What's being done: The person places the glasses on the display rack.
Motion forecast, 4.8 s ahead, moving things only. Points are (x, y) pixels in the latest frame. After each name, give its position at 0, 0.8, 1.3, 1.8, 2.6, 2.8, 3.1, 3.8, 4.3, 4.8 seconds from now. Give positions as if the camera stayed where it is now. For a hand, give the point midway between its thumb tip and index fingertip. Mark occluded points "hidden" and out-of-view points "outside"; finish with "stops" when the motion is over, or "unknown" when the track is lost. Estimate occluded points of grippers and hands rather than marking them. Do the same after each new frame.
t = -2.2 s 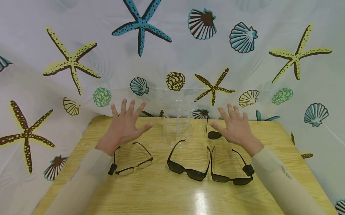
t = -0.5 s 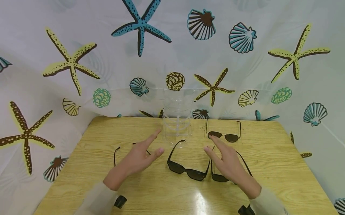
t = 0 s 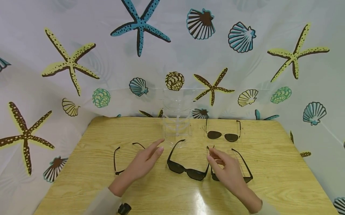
thick-framed black sunglasses: (185, 170) (185, 170) (186, 171) (186, 170) (185, 172) (184, 170) (183, 164) (180, 154) (179, 148) (178, 143)
left hand: (156, 139) (161, 150) (163, 153) (164, 154) (161, 158) (160, 157) (159, 155) (155, 146) (155, 141) (154, 136)
right hand: (195, 148) (194, 163) (191, 165) (190, 166) (190, 164) (190, 161) (189, 153) (185, 142) (184, 137) (184, 134)

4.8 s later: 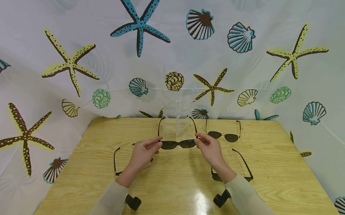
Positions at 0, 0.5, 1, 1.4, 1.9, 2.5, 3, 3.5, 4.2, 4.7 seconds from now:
thick-framed black sunglasses: (178, 143) (178, 140) (178, 138) (178, 135) (178, 133) stops
left hand: (154, 137) (154, 134) (155, 130) (156, 129) (155, 127) (156, 126) (156, 125) (156, 125) (154, 125) (154, 132)
right hand: (184, 134) (183, 131) (182, 129) (182, 127) (182, 125) (181, 124) (181, 124) (181, 124) (182, 124) (194, 125)

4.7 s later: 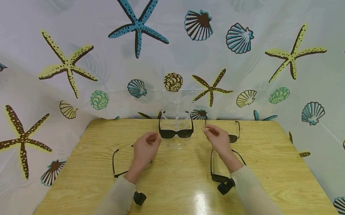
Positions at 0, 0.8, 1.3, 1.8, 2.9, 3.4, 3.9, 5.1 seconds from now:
thin-framed black sunglasses: (229, 179) (229, 179) (229, 179) (232, 179) (232, 179) (225, 175) (218, 169) (196, 155)
left hand: (153, 133) (182, 154) (198, 160) (204, 163) (202, 165) (197, 159) (190, 155) (170, 145)
right hand: (193, 126) (225, 146) (234, 157) (234, 163) (232, 164) (226, 159) (220, 155) (200, 142)

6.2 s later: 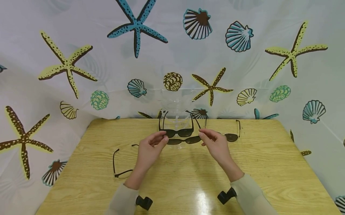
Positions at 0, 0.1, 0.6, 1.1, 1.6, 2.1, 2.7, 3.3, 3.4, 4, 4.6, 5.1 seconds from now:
thin-framed black sunglasses: (184, 140) (183, 140) (179, 133) (178, 129) (177, 125) stops
left hand: (159, 133) (159, 132) (158, 125) (156, 122) (155, 118) (155, 117) (156, 117) (156, 117) (156, 118) (156, 117) (153, 118) (137, 128)
right hand: (188, 129) (187, 128) (185, 123) (182, 120) (181, 117) (180, 115) (180, 116) (180, 116) (180, 116) (180, 116) (180, 116) (180, 122)

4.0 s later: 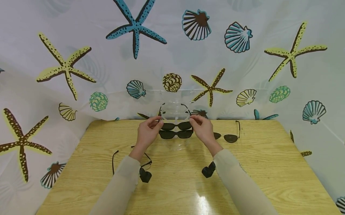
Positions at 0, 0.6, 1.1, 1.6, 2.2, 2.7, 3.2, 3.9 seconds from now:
clear-lens eyeglasses: (140, 167) (140, 167) (140, 167) (140, 167) (140, 167) (132, 172) stops
left hand: (155, 118) (152, 119) (136, 129) (118, 143) (108, 158) (110, 163) (114, 164) (113, 165)
right hand: (179, 117) (180, 117) (179, 123) (165, 134) (149, 148) (142, 154) stops

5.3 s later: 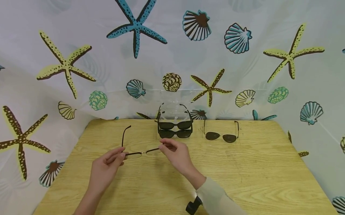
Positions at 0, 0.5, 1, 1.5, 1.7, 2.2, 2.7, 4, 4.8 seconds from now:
clear-lens eyeglasses: (143, 153) (148, 150) (156, 144) (165, 137) (168, 133) (172, 124) (175, 121) (176, 115) (176, 116)
left hand: (122, 145) (124, 141) (133, 137) (142, 130) (144, 126) (149, 119) (152, 116) (154, 110) (155, 111)
right hand: (152, 140) (156, 138) (166, 135) (173, 129) (175, 126) (179, 118) (180, 115) (180, 109) (180, 110)

